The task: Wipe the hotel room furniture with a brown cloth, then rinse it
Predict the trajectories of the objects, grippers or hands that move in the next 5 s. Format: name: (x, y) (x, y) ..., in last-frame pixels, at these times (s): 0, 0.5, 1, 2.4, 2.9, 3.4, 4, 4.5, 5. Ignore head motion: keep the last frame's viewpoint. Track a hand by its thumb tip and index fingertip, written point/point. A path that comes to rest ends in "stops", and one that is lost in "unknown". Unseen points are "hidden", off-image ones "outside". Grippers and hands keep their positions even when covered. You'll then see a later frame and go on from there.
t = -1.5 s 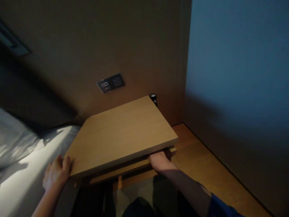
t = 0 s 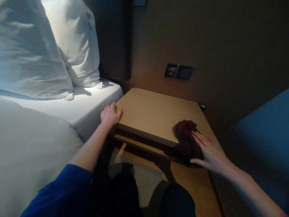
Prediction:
brown cloth: (187, 140) (121, 114) (154, 125) (154, 155) (178, 126) (135, 111) (193, 111) (161, 110) (152, 96)
left hand: (122, 108)/(115, 102) (110, 101)/(109, 101) unknown
right hand: (189, 155)/(190, 132) (118, 131)/(119, 111) (156, 140)/(155, 123) (154, 154)/(155, 143) (178, 130)/(184, 114) (127, 118)/(125, 109) (191, 112)/(195, 108) (162, 113)/(158, 106) (145, 95)/(149, 92)

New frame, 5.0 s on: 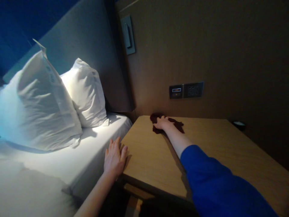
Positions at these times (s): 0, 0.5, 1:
brown cloth: (163, 122) (135, 154) (250, 185)
left hand: (124, 146)/(119, 139) (122, 145)/(109, 137) (122, 144)/(113, 137)
right hand: (154, 124)/(159, 118) (128, 168)/(122, 155) (256, 206)/(249, 177)

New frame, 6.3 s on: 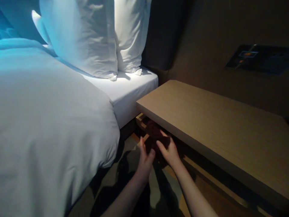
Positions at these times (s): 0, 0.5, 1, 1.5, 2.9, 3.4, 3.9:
brown cloth: (156, 140) (137, 120) hidden hidden hidden hidden outside
left hand: (157, 149)/(148, 136) (141, 125)/(135, 122) unknown
right hand: (154, 144)/(152, 137) (181, 139)/(182, 122) stops

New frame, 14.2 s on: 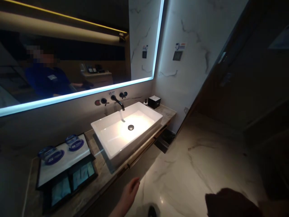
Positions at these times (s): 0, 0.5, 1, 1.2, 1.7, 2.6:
brown cloth: hidden (137, 118) (115, 133) (115, 133) (117, 132) (128, 120)
left hand: (138, 182)/(140, 178) (114, 152)/(115, 151) (111, 132)/(112, 133) (109, 134)/(108, 135) stops

